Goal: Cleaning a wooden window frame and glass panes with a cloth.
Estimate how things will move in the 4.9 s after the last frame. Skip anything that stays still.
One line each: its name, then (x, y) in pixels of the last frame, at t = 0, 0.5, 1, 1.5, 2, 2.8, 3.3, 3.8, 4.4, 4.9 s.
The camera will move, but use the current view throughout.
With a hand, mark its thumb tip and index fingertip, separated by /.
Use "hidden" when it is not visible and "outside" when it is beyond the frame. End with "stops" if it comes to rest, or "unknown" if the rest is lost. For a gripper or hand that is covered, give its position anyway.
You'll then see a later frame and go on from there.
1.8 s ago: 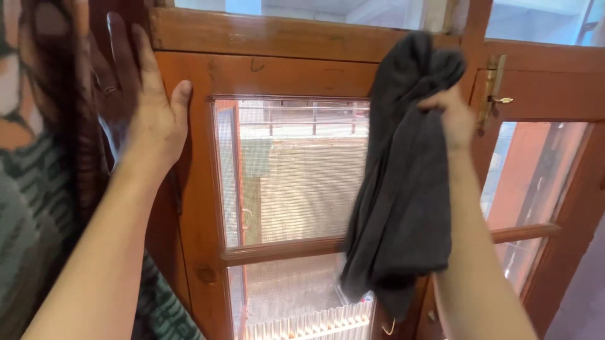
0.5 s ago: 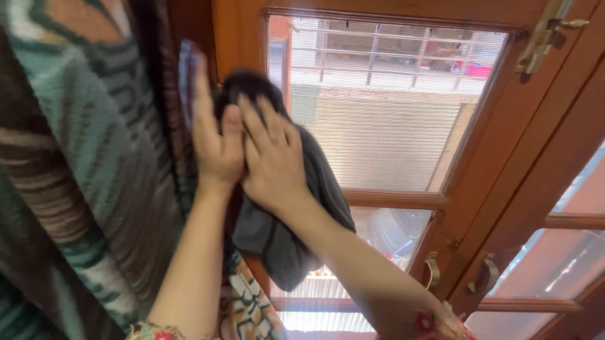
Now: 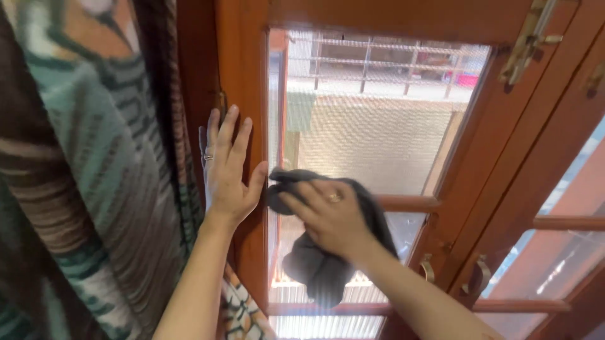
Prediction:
dark grey cleaning cloth: (326, 236) (412, 230) (314, 221) (381, 234) (410, 218) (400, 239) (346, 122) (411, 127) (476, 155) (443, 236)
left hand: (269, 160)/(250, 119) (268, 178)/(262, 145) (271, 183)/(277, 150) (273, 180)/(282, 159) (279, 182)/(282, 176) (273, 188)/(266, 173) (267, 183)/(261, 171) (262, 182)/(260, 174) (263, 182)/(261, 174) (277, 185)/(269, 168)
right hand: (301, 213)/(283, 195) (404, 200)/(400, 183) (291, 194)/(278, 179) (390, 187)/(375, 176) (388, 186)/(382, 171) (415, 190)/(403, 177) (309, 38)/(292, 4) (418, 52)/(403, 36) (485, 95)/(486, 65) (438, 202)/(435, 175)

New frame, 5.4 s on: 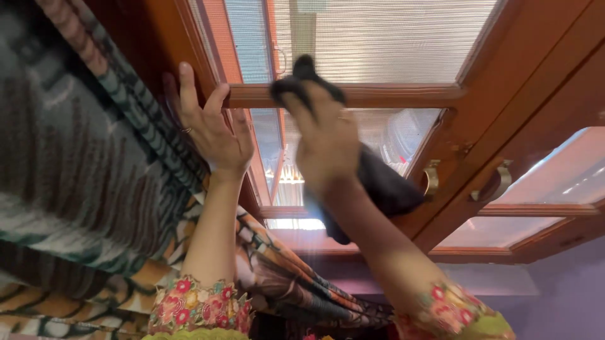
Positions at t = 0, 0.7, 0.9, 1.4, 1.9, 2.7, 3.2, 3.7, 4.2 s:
dark grey cleaning cloth: (354, 165) (367, 165) (273, 151) (293, 149) (235, 164) (315, 175) (388, 185) (396, 174) (299, 172)
left hand: (235, 106)/(227, 82) (226, 113)/(218, 81) (218, 109)/(195, 83) (213, 113)/(196, 85) (210, 113)/(195, 80) (218, 113)/(201, 82) (221, 113)/(203, 83) (225, 109)/(207, 88) (230, 119)/(219, 84)
right hand: (307, 125)/(290, 90) (329, 122)/(314, 116) (247, 115)/(231, 102) (273, 110)/(248, 88) (217, 107)/(204, 85) (315, 106)/(301, 88) (401, 124)/(401, 94) (421, 116)/(431, 75) (266, 139)/(280, 126)

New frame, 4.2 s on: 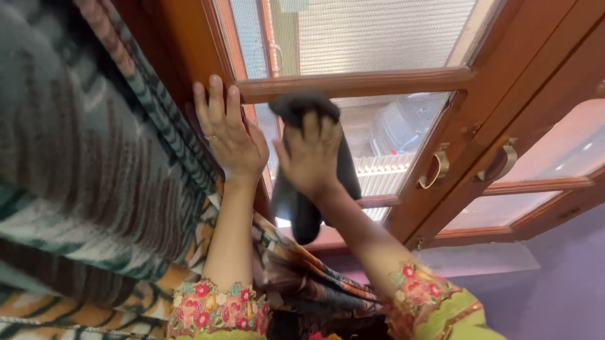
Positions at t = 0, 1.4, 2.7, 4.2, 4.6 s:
dark grey cleaning cloth: (310, 165) (343, 221) (387, 242) (347, 279) (300, 279)
patterned green and brown curtain: (95, 175) (95, 175) (151, 270) (266, 193) (266, 193)
left hand: (245, 118)/(235, 85) (263, 145)/(248, 130) (271, 312)/(281, 302) (273, 261)/(279, 251) (283, 249)/(279, 253)
right hand: (277, 136)/(289, 123) (303, 213)/(300, 209) (406, 238)/(407, 227) (321, 262)/(336, 252) (308, 269)/(314, 255)

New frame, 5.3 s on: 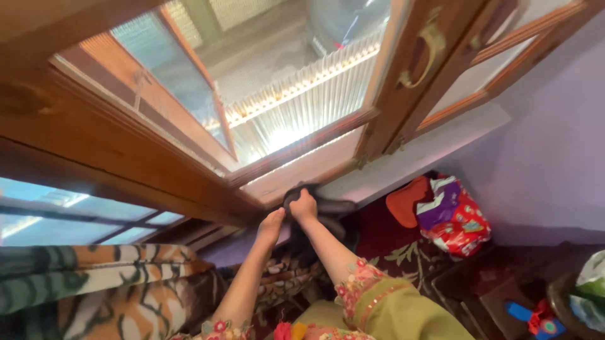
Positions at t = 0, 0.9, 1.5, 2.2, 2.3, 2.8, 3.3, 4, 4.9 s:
dark grey cleaning cloth: (320, 215) (418, 55) (403, 61) (454, 14) (448, 34) (471, 53) (468, 68) (480, 70) (497, 14)
left hand: (280, 209)/(282, 211) (377, 81)/(378, 63) (394, 49)/(390, 29) (409, 28)/(412, 32) (414, 25)/(416, 31) (419, 24)/(422, 31) (420, 27)/(422, 35) (418, 26)/(413, 40) (420, 24)/(412, 39)
right hand: (295, 202)/(301, 193) (392, 13)/(397, 1) (386, 20)/(393, 1) outside outside (475, 15)/(475, 0) (473, 21)/(456, 13) (470, 28)/(465, 22) outside

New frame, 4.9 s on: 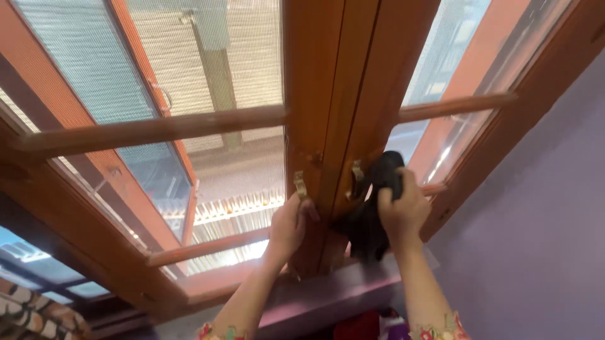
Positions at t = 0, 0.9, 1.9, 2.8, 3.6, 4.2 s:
dark grey cleaning cloth: (373, 208) (343, 147) (316, 102) (317, 126) (369, 84) (365, 89)
left hand: (311, 201)/(311, 207) (293, 210)/(301, 219) (287, 211)/(293, 223) (288, 215)/(295, 220) (295, 209)/(303, 216) (300, 208)/(308, 215)
right hand: (387, 187)/(394, 170) (355, 92)/(374, 51) (332, 45)/outside (341, 52)/outside outside outside

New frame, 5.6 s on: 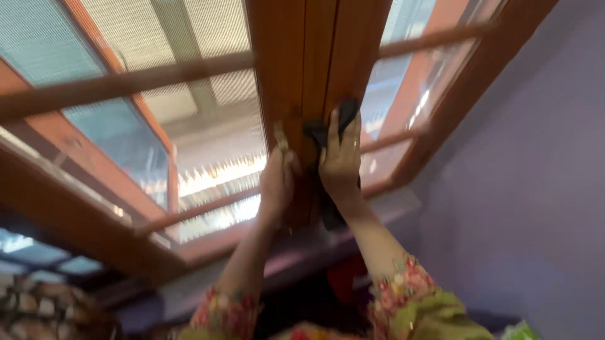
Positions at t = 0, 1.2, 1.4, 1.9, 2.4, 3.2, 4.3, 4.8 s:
dark grey cleaning cloth: (331, 156) (314, 224) (315, 231) (314, 231) (324, 244) (329, 232) (320, 240) (310, 249)
left hand: (293, 157)/(290, 158) (288, 158)/(291, 155) (286, 160)/(289, 158) (281, 160)/(284, 158) (280, 163)/(283, 164) (307, 190)/(293, 187) (311, 184)/(311, 187) (313, 185)/(313, 188)
right hand: (330, 137)/(331, 108) (299, 213)/(302, 213) (287, 225)/(288, 222) (315, 212)/(323, 207) (321, 216)/(327, 220) (319, 210)/(322, 210) (320, 216)/(323, 218) (309, 211)/(314, 213)

